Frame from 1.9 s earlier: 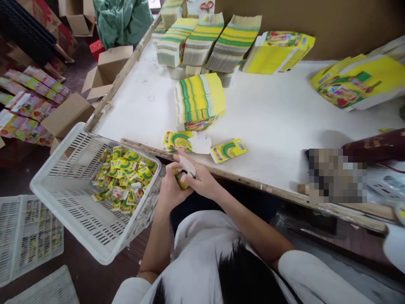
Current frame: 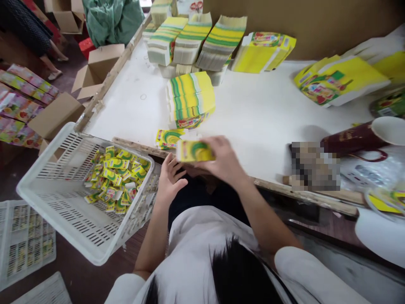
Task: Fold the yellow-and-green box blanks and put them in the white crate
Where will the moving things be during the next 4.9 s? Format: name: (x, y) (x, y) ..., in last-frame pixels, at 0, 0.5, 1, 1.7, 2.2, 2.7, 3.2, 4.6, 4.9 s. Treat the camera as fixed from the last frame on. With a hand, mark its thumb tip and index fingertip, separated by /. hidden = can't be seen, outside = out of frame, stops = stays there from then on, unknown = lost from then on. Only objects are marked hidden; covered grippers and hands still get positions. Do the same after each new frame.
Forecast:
yellow-and-green box blank: (173, 137) (174, 139) (173, 140) (147, 171) (150, 167) (167, 164) (178, 174) (162, 166) (166, 166)
left hand: (184, 175)/(172, 155) (114, 174)/(130, 167) (159, 164)/(163, 163) (128, 174)/(152, 160) (147, 165)/(153, 167) (181, 178)/(160, 154) (190, 179)/(178, 160) (170, 173)/(159, 158) (175, 172)/(164, 158)
right hand: (197, 165)/(197, 143) (184, 147)/(178, 140) (190, 148)/(181, 137) (162, 187)/(159, 170) (166, 173)/(165, 172) (177, 169)/(169, 175) (175, 163)/(171, 154) (169, 173)/(157, 161) (174, 170)/(165, 168)

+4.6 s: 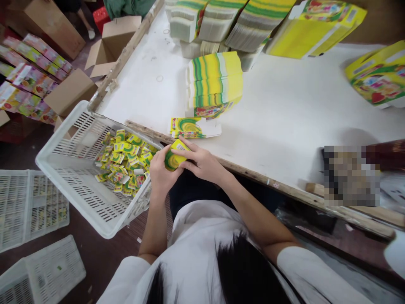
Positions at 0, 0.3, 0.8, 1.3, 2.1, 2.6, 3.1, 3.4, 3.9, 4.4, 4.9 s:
yellow-and-green box blank: (177, 155) (181, 156) (143, 152) hidden hidden hidden hidden hidden hidden hidden hidden
yellow-and-green box blank: (191, 127) (191, 127) (191, 127) (182, 130) (170, 157) (180, 158) (189, 168) (183, 168) (183, 162) (180, 159) (137, 161)
left hand: (181, 163)/(171, 146) (187, 163)/(177, 147) (160, 157)/(134, 144) (181, 159)/(173, 147) (160, 156)/(160, 154) (186, 168)/(176, 151) (193, 172)/(188, 155) (191, 169)/(177, 150) (187, 171)/(179, 153) (187, 169)/(176, 151) (148, 158)/(127, 150)
right hand: (182, 163)/(171, 150) (187, 161)/(177, 157) (194, 141)/(197, 121) (192, 145)/(192, 130) (190, 157)/(182, 154) (188, 160)/(189, 143) (190, 159)/(182, 140) (187, 166)/(173, 154) (192, 165)/(185, 163) (187, 163)/(181, 159) (196, 136)/(191, 126)

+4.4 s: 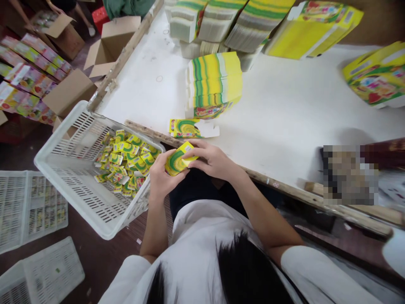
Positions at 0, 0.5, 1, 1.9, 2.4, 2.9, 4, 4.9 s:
yellow-and-green box blank: (181, 159) (138, 162) hidden hidden hidden hidden hidden hidden
yellow-and-green box blank: (190, 128) (185, 128) (167, 155) (154, 215) (161, 223) (174, 207) (202, 206) (196, 247)
left hand: (187, 170)/(176, 152) (148, 159)/(127, 151) (171, 160)/(169, 149) (159, 185)/(164, 175) (152, 183)/(162, 183) unknown
right hand: (187, 163)/(181, 159) (196, 137)/(191, 126) (188, 163)/(180, 144) (178, 205)/(175, 188) (179, 219)/(168, 195) (186, 202)/(178, 183) (208, 190)/(204, 185) (215, 194)/(208, 196)

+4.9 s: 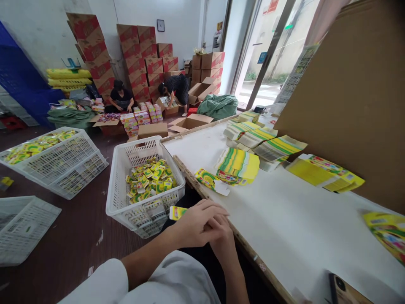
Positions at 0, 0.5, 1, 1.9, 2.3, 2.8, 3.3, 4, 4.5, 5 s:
yellow-and-green box blank: (182, 214) (214, 212) (210, 213) (197, 187) (198, 187) (174, 175) hidden hidden hidden hidden
yellow-and-green box blank: (209, 181) (209, 181) (209, 181) (209, 181) (209, 181) (209, 181) (211, 178) (200, 182) (204, 185) (207, 195)
left hand: (224, 236)/(230, 216) (217, 229)/(216, 204) (212, 224)/(215, 205) (188, 175)/(192, 178) (191, 176)/(196, 178) (159, 168)/(171, 168) (184, 174)/(189, 175) (194, 174)/(197, 176) (210, 195)/(208, 170) (209, 205)/(210, 184)
right hand: (206, 221)/(200, 219) (220, 214)/(233, 202) (212, 206)/(211, 196) (203, 201)/(204, 188) (205, 199)/(202, 191) (203, 189)/(210, 180) (214, 188)/(218, 180) (201, 192)/(200, 187) (211, 194)/(204, 189) (216, 193)/(216, 187)

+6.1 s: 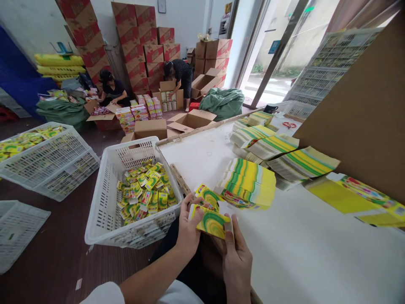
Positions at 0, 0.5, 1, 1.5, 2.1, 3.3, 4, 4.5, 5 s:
yellow-and-green box blank: (209, 221) (201, 217) (185, 204) hidden hidden hidden hidden hidden hidden
yellow-and-green box blank: (209, 198) (209, 198) (209, 198) (210, 199) (213, 203) (199, 217) (209, 223) (216, 230) (220, 240)
left hand: (202, 211)/(193, 197) (195, 201)/(193, 199) (183, 191)/(183, 192) (191, 198)/(187, 187) (200, 210)/(197, 203) (188, 207)/(197, 200) (214, 246)/(213, 203) (212, 241)/(219, 211) (216, 249)/(222, 222)
right hand: (226, 229)/(231, 216) (209, 236)/(206, 223) (207, 227)/(217, 212) (213, 212)/(210, 204) (217, 213)/(221, 204) (199, 225)/(200, 215) (215, 228)/(210, 223) (225, 225)/(223, 213) (225, 224)/(221, 210)

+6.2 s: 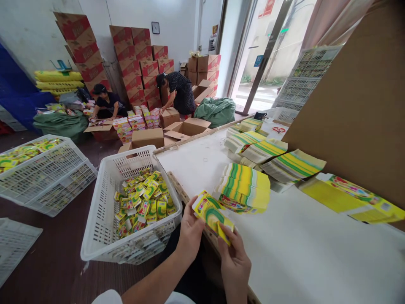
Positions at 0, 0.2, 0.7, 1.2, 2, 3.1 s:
yellow-and-green box blank: (213, 217) (204, 220) (202, 222) hidden hidden hidden
yellow-and-green box blank: (211, 205) (211, 205) (211, 205) (211, 208) (213, 209) (188, 220)
left hand: (204, 217)/(196, 195) (193, 201)/(194, 195) (197, 206)/(199, 205) (152, 192)/(165, 191) (194, 208)/(195, 210) (190, 206)/(193, 215)
right hand: (220, 237)/(220, 227) (208, 241)/(207, 229) (207, 239)/(206, 230) (213, 221)/(217, 212) (218, 222)/(222, 215) (192, 239)/(196, 225)

